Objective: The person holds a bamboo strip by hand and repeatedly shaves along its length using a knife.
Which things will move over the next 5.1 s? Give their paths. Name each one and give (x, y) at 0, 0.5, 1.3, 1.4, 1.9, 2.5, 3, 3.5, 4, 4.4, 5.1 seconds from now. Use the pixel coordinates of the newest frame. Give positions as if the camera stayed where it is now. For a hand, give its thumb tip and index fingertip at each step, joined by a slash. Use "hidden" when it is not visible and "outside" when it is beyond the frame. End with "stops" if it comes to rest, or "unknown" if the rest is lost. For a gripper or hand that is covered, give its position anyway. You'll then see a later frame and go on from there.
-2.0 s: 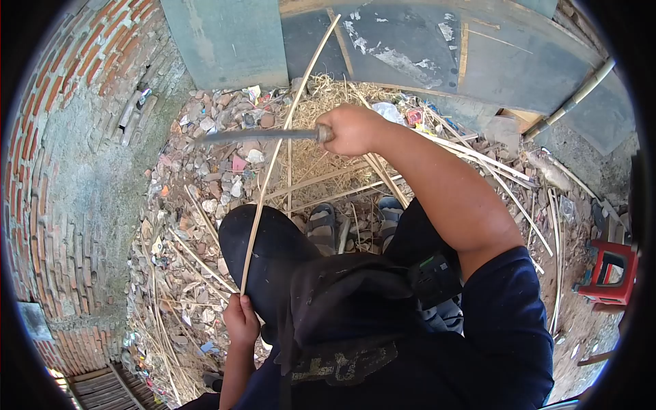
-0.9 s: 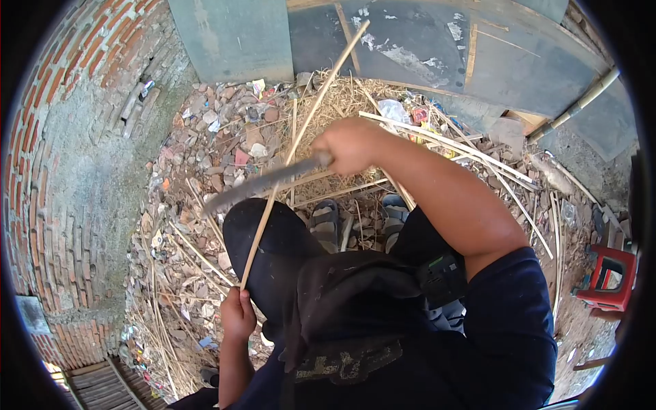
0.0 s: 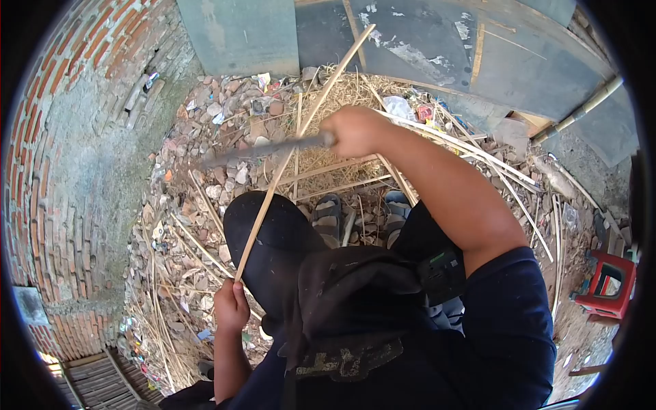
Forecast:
long thin bamboo strip: (290, 153) (286, 150) (284, 149) (282, 148) (287, 153) (288, 148) (276, 148) (280, 149) (280, 167) (284, 173) (285, 175)
long knife with wooden handle: (277, 148) (281, 134) (291, 116) (285, 117) (281, 136) (283, 143) (278, 165) (296, 106) (291, 133) (284, 138) (298, 118)
right hand: (335, 144)/(333, 143) (343, 146)/(341, 143) (346, 128)/(342, 127) (345, 130)/(339, 127) (341, 140)/(337, 137) (347, 140)/(346, 137) (347, 148)/(340, 142) (355, 124)/(352, 120) (354, 135)/(347, 135) (344, 145)/(344, 139) (356, 130)/(353, 126)

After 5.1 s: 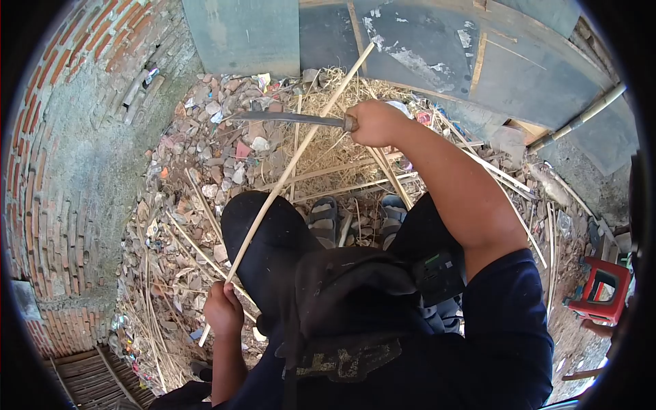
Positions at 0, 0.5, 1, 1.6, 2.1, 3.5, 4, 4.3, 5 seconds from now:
long knife with wooden handle: (300, 119) (286, 143) (298, 138) (315, 99) (318, 94) (313, 103) (319, 115) (345, 79) (339, 91)
left hand: (226, 282)/(226, 290) (227, 283)/(227, 291) (227, 282)/(227, 290) (228, 278)/(226, 284) (227, 280)/(226, 286) (218, 299)/(218, 303) (221, 297)/(223, 303) (222, 303)/(223, 309) (222, 304)/(225, 311)
right hand: (358, 133)/(354, 129) (348, 146)/(346, 144) (357, 140)/(353, 138) (372, 118)/(365, 115) (375, 113)/(373, 111) (375, 115)/(369, 114) (381, 115)/(380, 114) (396, 101)/(389, 97) (394, 104)/(392, 105)

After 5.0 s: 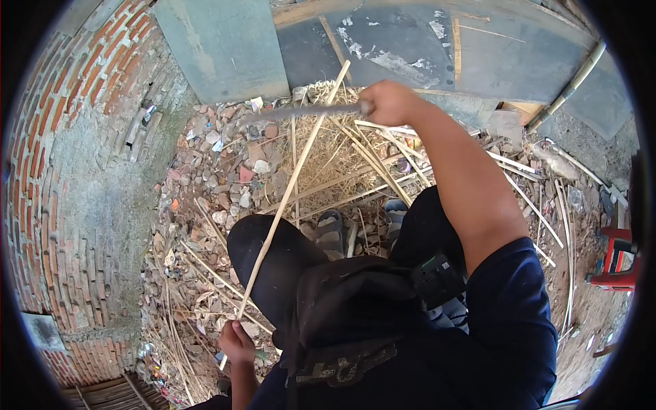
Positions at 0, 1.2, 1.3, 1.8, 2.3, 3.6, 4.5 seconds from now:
long thin bamboo strip: (285, 198) (288, 197) (292, 198) (293, 197) (295, 193) (285, 177) (293, 175)
long knife with wooden handle: (316, 110) (323, 92) (313, 122) (316, 111) (320, 104) (305, 90) (287, 163)
left hand: (235, 322)/(239, 328) (238, 327)/(241, 335) (239, 326)/(242, 333) (240, 325)/(243, 333) (241, 325)/(244, 334) (255, 321)/(260, 330) (255, 308)/(260, 318)
right hand: (371, 112)/(370, 113) (380, 107)/(376, 102) (377, 117)/(372, 109) (381, 111)/(377, 105) (383, 111)/(377, 102) (361, 111)/(359, 104) (348, 153)/(343, 148)

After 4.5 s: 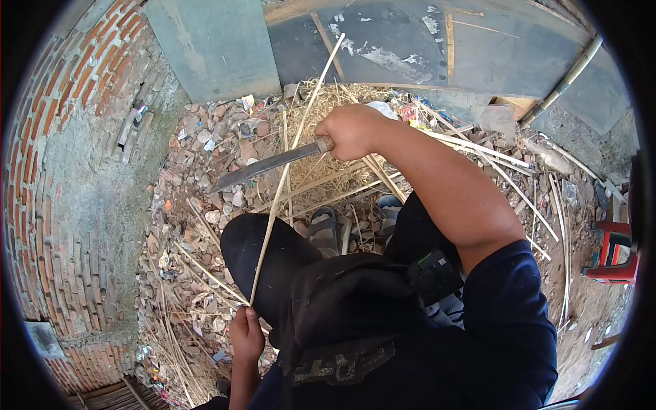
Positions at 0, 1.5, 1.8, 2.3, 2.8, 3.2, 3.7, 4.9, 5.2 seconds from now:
long knife with wooden handle: (279, 160) (304, 105) (282, 148) (275, 132) (267, 141) (272, 140) (276, 139) (281, 117) (302, 94)
right hand: (341, 149)/(336, 144) (345, 119)/(342, 121) (341, 143)/(339, 139) (333, 141)/(327, 137) (327, 147)/(322, 143) (333, 142)/(327, 138) (335, 135)/(335, 132) (342, 122)/(337, 121) (359, 106)/(354, 104)

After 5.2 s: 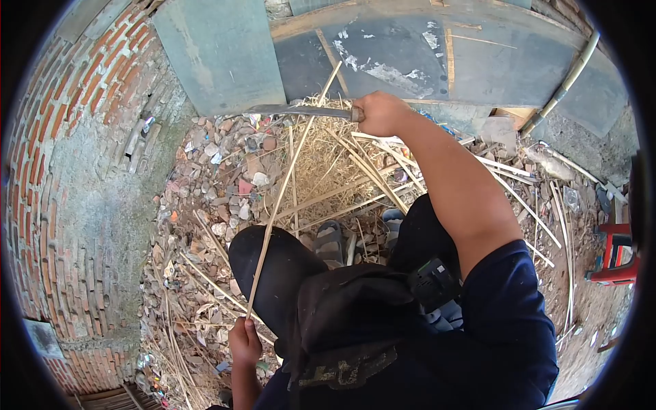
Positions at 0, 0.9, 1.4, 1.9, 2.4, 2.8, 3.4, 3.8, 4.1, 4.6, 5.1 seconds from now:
long thin bamboo strip: (284, 187) (287, 179) (289, 181) (293, 169) (289, 175) (292, 187) (287, 183) (294, 183) (284, 179) (290, 181) (289, 181)
long knife with wooden handle: (310, 111) (331, 96) (339, 98) (317, 99) (294, 140) (289, 152) (284, 158) (290, 157) (282, 142) (287, 163) (288, 156)
right hand: (364, 122)/(359, 121) (372, 114)/(366, 111) (377, 114)/(372, 110) (370, 121)/(370, 114) (353, 147)/(347, 142) (350, 155)/(347, 153) (343, 152)/(337, 152) (347, 148)/(345, 148) (339, 154)/(335, 151) (341, 153)/(340, 154) (343, 149)/(340, 152)

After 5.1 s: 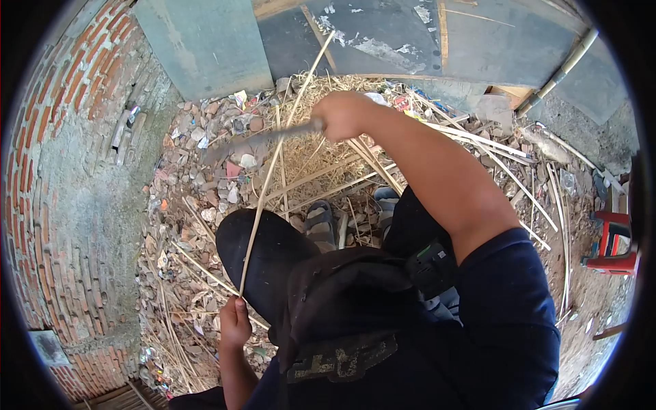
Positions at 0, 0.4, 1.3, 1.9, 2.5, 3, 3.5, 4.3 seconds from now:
long thin bamboo strip: (274, 162) (277, 164) (275, 167) (274, 160) (274, 159) (275, 159) (285, 171) (282, 172)
long knife with wooden handle: (271, 135) (271, 140) (283, 101) (279, 109) (290, 99) (289, 98) (292, 101) (309, 90)
left hand: (239, 299)/(243, 313) (236, 301)/(241, 315) (234, 300)/(239, 315) (232, 301)/(238, 315) (240, 298)/(244, 309) (237, 299)/(237, 302) (240, 312)/(246, 324) (240, 313)/(244, 325)
right hand: (329, 126)/(326, 129) (332, 129)/(329, 126) (337, 112)/(332, 109) (340, 113)/(332, 111) (350, 105)/(348, 98) (349, 107)/(348, 101) (354, 106)/(351, 101) (364, 95)/(360, 97)

